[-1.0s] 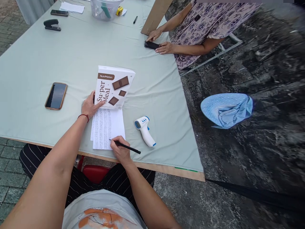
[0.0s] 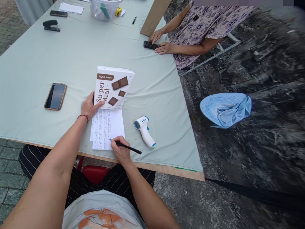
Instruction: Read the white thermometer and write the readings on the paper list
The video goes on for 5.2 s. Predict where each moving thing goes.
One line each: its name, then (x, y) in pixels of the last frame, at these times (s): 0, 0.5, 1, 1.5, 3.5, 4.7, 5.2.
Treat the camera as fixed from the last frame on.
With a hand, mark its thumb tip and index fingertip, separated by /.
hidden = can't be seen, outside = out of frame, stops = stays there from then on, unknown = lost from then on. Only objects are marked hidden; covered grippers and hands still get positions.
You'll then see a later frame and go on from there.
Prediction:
white and blue infrared thermometer: (144, 130) (144, 130) (144, 130) (144, 130) hidden (118, 97) (118, 97)
black pen: (126, 146) (127, 146) (126, 147) (129, 147) (126, 124) stops
right hand: (113, 141)/(113, 143) (114, 141)/(114, 144) (114, 142)/(114, 144) (116, 141)/(116, 144) (154, 110)/(138, 99) (113, 97)/(113, 100) unknown

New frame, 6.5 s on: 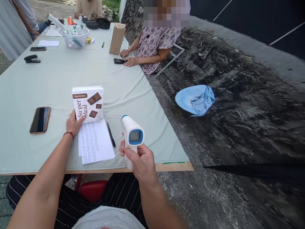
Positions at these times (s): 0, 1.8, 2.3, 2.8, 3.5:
white Super Meal box: (89, 104) (81, 100) (74, 100) (78, 103) (80, 102)
black pen: (111, 134) (125, 145) (124, 146) (123, 150) (115, 157)
left hand: (85, 116)/(81, 110) (73, 114)/(69, 107) (72, 115)/(61, 106) (78, 122)/(66, 113) (97, 153)/(95, 144)
right hand: (123, 148)/(121, 146) (120, 140)/(120, 136) (114, 140)/(113, 137) (112, 144)/(111, 142) (104, 155)/(106, 158)

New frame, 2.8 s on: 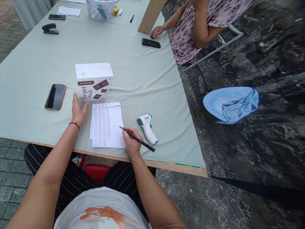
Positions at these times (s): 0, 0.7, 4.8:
black pen: (137, 139) (127, 144) (123, 131)
left hand: (91, 104)/(78, 92) (106, 138)/(105, 128) unknown
right hand: (123, 131)/(123, 129) (114, 140)/(114, 143) (123, 123)/(116, 119)

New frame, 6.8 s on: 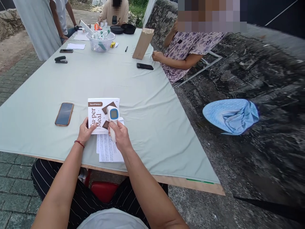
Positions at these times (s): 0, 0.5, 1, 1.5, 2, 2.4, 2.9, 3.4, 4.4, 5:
white Super Meal box: (103, 116) (104, 116) (99, 97) (99, 98) (101, 100) stops
white and blue infrared thermometer: (113, 120) (129, 126) (146, 140) (147, 141) (151, 146) stops
black pen: (127, 144) (127, 144) (127, 144) (127, 144) (128, 144) (140, 151) (137, 152) (135, 160) (131, 159) (132, 159)
left hand: (97, 124)/(95, 118) (98, 126)/(94, 117) (94, 111)/(85, 101) (91, 112)/(85, 109) (99, 128)/(101, 126) (99, 126)/(101, 124) (107, 132)/(103, 122) (110, 140)/(107, 128) (111, 149)/(110, 130) unknown
right hand: (110, 121)/(109, 125) (124, 130)/(121, 129) (142, 144)/(147, 138) (142, 146)/(146, 139) (128, 144)/(122, 138) (133, 146)/(131, 144) (124, 148)/(121, 146) (120, 154)/(120, 156) stops

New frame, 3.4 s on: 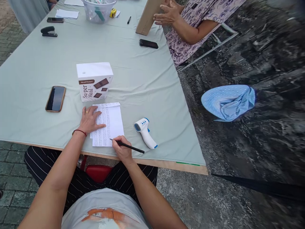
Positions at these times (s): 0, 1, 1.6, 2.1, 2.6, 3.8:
white and blue infrared thermometer: (145, 132) (145, 132) (145, 132) (145, 132) (145, 132) (141, 127)
black pen: (128, 146) (124, 146) (125, 146) (126, 145) (125, 146) (123, 128)
left hand: (104, 127)/(101, 114) (105, 136)/(104, 116) unknown
right hand: (114, 140)/(114, 142) (112, 141)/(112, 143) (113, 141)/(113, 143) (114, 140)/(114, 143) (114, 140)/(115, 143) (132, 129)/(139, 118)

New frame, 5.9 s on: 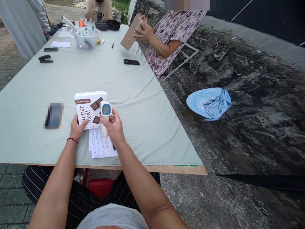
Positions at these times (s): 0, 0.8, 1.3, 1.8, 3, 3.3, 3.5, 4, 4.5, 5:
white Super Meal box: (91, 110) (91, 109) (85, 101) (90, 100) stops
white and blue infrared thermometer: (105, 116) (141, 131) (138, 134) (142, 140) stops
black pen: (113, 146) (113, 146) (113, 146) (115, 131) (129, 144) (123, 149) (120, 150) (117, 151) stops
left hand: (88, 119)/(84, 114) (87, 119)/(82, 116) (85, 114)/(77, 109) (85, 112)/(76, 107) (100, 130)/(94, 122) (103, 146)/(101, 128) stops
right hand: (100, 118)/(107, 108) (137, 135)/(143, 126) (133, 138)/(133, 132) (114, 135)/(111, 128) (117, 140)/(116, 140) (113, 148)/(113, 148) stops

